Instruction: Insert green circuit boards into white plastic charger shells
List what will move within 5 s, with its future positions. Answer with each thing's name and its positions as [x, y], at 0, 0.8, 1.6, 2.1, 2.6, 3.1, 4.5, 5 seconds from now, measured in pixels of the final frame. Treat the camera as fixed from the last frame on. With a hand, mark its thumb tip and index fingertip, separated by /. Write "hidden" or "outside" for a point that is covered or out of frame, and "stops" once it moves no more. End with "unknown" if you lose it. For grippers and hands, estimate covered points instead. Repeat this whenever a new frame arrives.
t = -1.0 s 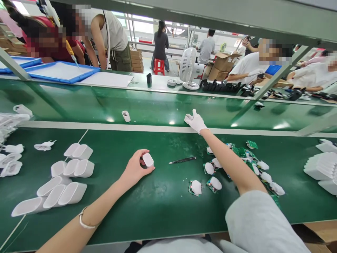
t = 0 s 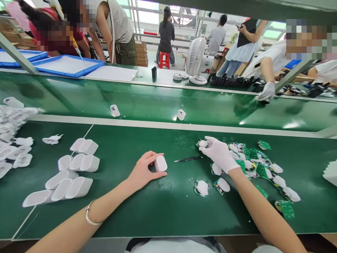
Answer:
white charger shell: [161, 164] [156, 171] [170, 177] [167, 167] [167, 169] [171, 171] [209, 160] [216, 137]
white charger shell: [90, 163] [90, 163] [90, 163] [90, 163] [90, 163] [90, 163] hidden [135, 152]
green circuit board with white pad: [203, 145] [166, 174] [172, 177] [166, 168] [167, 170] [170, 171] hidden hidden
black tweezers: [189, 159] [189, 159] [189, 159] [185, 160] [181, 160] [183, 159] hidden [201, 159]
left hand: [165, 173]/[164, 157] [165, 178]/[168, 158] [175, 188]/[177, 170] [167, 178]/[169, 156] [165, 175]/[167, 156] [165, 176]/[168, 159] [100, 155]/[102, 148] [140, 150]/[137, 146]
right hand: [200, 149]/[202, 139] [176, 181]/[171, 176] [170, 175]/[166, 169] [189, 162]/[187, 159] [187, 160]/[180, 159] [186, 159]/[178, 159] [190, 151]/[184, 144] [202, 138]/[196, 134]

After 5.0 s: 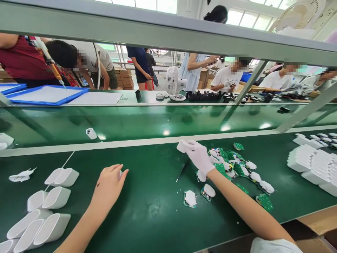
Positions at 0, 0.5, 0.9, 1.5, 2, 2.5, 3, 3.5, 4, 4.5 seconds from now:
white charger shell: [182, 146] [176, 130] [157, 132] stops
white charger shell: [120, 173] [133, 172] [136, 171] [137, 173] [142, 192] [146, 186] [146, 187] [147, 187] [153, 190] [154, 190]
green circuit board with white pad: [201, 176] [201, 176] [201, 176] [192, 175] [157, 189] [158, 187] [154, 189] [154, 188] [161, 191] [160, 193]
left hand: [125, 171]/[124, 167] [141, 176]/[135, 161] [142, 175]/[135, 162] [143, 177]/[138, 162] [155, 196]/[150, 181] [150, 193]/[149, 171] [149, 190]/[152, 175] [150, 189]/[153, 176] [154, 192]/[160, 180] [153, 190]/[160, 180]
right hand: [184, 149]/[179, 146] [173, 131]/[176, 129] [202, 178]/[197, 170] [198, 181]/[187, 173] [164, 194]/[157, 185] [160, 196]/[161, 183] [162, 194]/[155, 187] [161, 194]/[153, 186] [165, 195]/[158, 187] [165, 195]/[159, 189]

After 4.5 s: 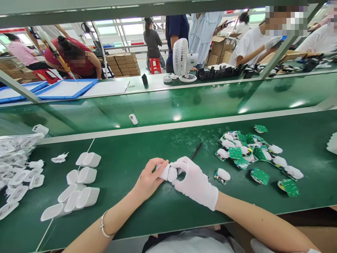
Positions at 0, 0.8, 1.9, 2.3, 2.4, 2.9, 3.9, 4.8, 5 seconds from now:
white charger shell: [165, 172] [156, 163] [167, 173] [169, 174] [169, 174] [166, 168] stops
green circuit board with white pad: [172, 174] [171, 171] [170, 173] [170, 175] [170, 175] [167, 169] stops
black tweezers: [195, 152] [195, 152] [195, 152] [195, 152] [195, 152] [179, 157] [174, 158] stops
left hand: [165, 172]/[170, 163] [162, 166]/[161, 155] [174, 182]/[172, 164] [176, 183]/[174, 165] [175, 182]/[174, 165] [169, 179]/[169, 159] [169, 178]/[172, 167] stops
right hand: [176, 176]/[170, 171] [177, 179]/[173, 164] [170, 175]/[166, 158] [167, 173]/[166, 177] [170, 171]/[169, 170] [189, 158]/[180, 157] [182, 157]/[171, 160] stops

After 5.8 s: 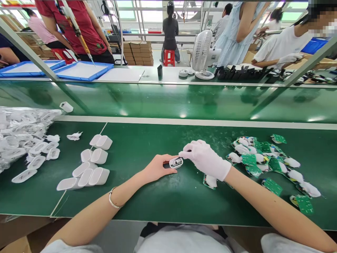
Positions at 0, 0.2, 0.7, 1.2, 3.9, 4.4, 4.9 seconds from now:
white charger shell: [176, 162] [176, 163] [176, 163] [177, 165] [181, 115] stops
white charger shell: [104, 142] [104, 142] [104, 142] [104, 142] [157, 147] [161, 144] [161, 144]
green circuit board with white pad: [234, 158] [234, 158] [234, 158] [234, 158] [223, 137] [219, 141] [221, 143]
black tweezers: [185, 154] [183, 153] [184, 152] [204, 150] stops
left hand: [177, 172]/[181, 162] [177, 172]/[180, 163] [178, 173]/[180, 157] [177, 172]/[179, 151] [153, 157]/[158, 148] [179, 183]/[184, 169] [180, 227]/[181, 206]
right hand: [191, 154]/[180, 157] [191, 153]/[180, 157] [193, 151]/[182, 153] [179, 168]/[173, 167] [226, 138]/[223, 137] [222, 142]/[220, 133] [224, 146]/[222, 135]

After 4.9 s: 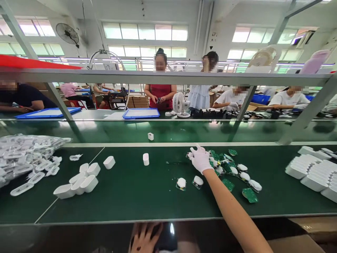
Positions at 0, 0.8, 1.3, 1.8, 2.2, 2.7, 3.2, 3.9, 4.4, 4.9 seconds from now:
white charger shell: [146, 160] [146, 160] [146, 160] [146, 160] [146, 160] [153, 161] [156, 162] [156, 163] [158, 166] [159, 165]
green circuit board with white pad: [190, 156] hidden hidden [188, 154] [186, 153] [184, 149] [158, 151] [156, 151] [156, 154] [156, 157]
black smartphone: [161, 237] [157, 126] [155, 61] [154, 69] [148, 67] hidden hidden hidden hidden hidden
right hand: [192, 157]/[191, 150] [186, 159]/[182, 153] [190, 161]/[187, 155] [190, 160]/[187, 155] [187, 156]/[187, 154] [185, 157]/[185, 151] [165, 162]/[163, 155] [163, 162]/[159, 157] [156, 159]/[156, 157] [174, 160]/[172, 162]

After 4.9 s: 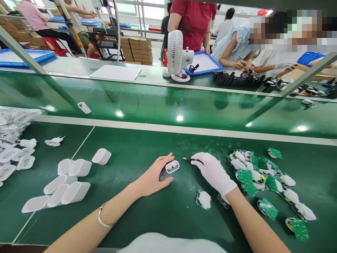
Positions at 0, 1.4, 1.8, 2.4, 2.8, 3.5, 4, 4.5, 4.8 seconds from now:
white charger shell: [172, 167] [173, 168] [173, 169] [173, 168] [173, 168] [188, 155] [197, 148] [198, 125] [198, 116]
white charger shell: [102, 157] [102, 157] [102, 157] [102, 157] [102, 157] [102, 157] [102, 157] [129, 155] [144, 154]
black tweezers: [194, 160] [184, 164] [184, 163] [194, 161] hidden hidden [198, 166] stops
left hand: [171, 178]/[174, 158] [171, 173]/[177, 166] [171, 173]/[176, 165] [170, 173]/[175, 163] [170, 175]/[173, 158] [169, 171]/[172, 155] [131, 149]/[122, 136] [140, 147]/[138, 142] [149, 153]/[145, 141]
right hand: [194, 161]/[190, 162] [196, 163]/[188, 165] [194, 163]/[188, 165] [197, 162]/[194, 161] [184, 165]/[181, 152] [190, 153]/[185, 155] [201, 146]/[198, 142] unknown

